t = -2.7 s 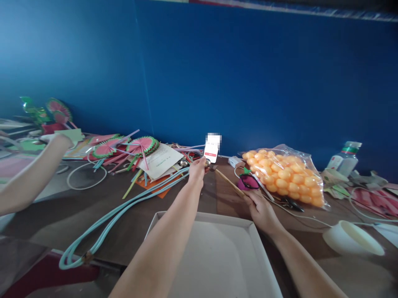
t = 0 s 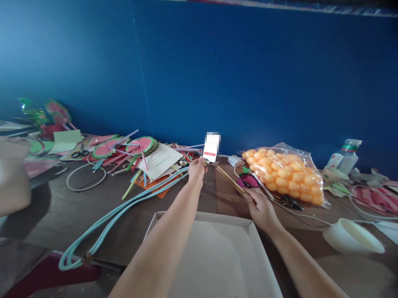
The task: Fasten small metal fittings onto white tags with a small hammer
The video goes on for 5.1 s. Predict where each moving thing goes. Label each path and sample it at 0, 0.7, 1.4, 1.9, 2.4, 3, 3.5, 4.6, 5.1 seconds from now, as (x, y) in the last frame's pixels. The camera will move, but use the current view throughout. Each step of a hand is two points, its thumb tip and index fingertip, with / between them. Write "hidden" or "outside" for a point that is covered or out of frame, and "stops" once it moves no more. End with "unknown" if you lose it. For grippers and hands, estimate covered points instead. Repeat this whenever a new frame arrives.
wooden tongs: (238, 186) (235, 196) (235, 198) (216, 187) stops
right hand: (245, 195)/(241, 190) (241, 199)/(238, 195) (242, 197)/(239, 195) (246, 190)/(242, 188) (248, 181)/(244, 182) (247, 182)/(247, 185) (248, 177)/(248, 180) (209, 148)/(211, 153) (213, 161)/(214, 161)

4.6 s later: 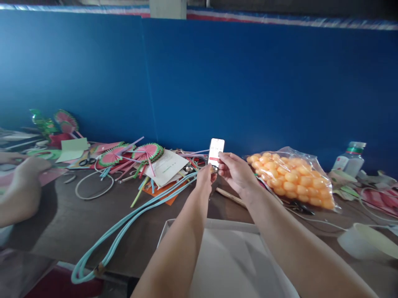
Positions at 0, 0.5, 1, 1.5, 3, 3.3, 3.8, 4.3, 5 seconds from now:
right hand: (219, 154)/(221, 158) (221, 166)/(221, 167) (220, 169)/(220, 168) (218, 169)/(219, 169) (220, 169)/(219, 168) (219, 170)/(219, 170) (219, 175)/(218, 175) (223, 194)/(221, 194) (215, 178)/(215, 179)

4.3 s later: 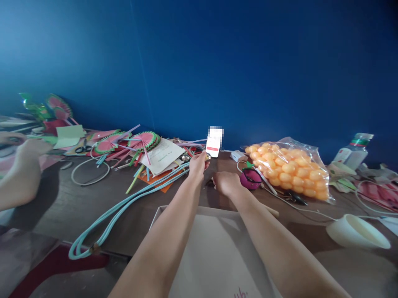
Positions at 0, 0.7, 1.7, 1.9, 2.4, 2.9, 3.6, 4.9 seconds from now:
right hand: (218, 183)/(215, 183) (210, 167)/(210, 168) (214, 157)/(215, 160) stops

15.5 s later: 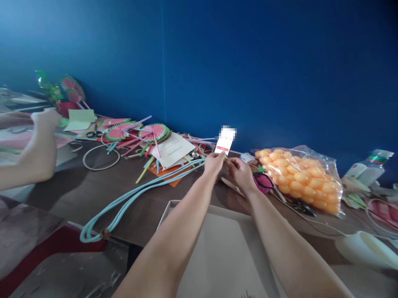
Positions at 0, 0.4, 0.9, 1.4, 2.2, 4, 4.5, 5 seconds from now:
right hand: (227, 161)/(227, 162) (227, 161)/(227, 163) (227, 161)/(226, 163) (227, 161)/(227, 163) (227, 160)/(228, 162) (231, 156)/(228, 158) (233, 156)/(228, 159) (235, 154)/(229, 160)

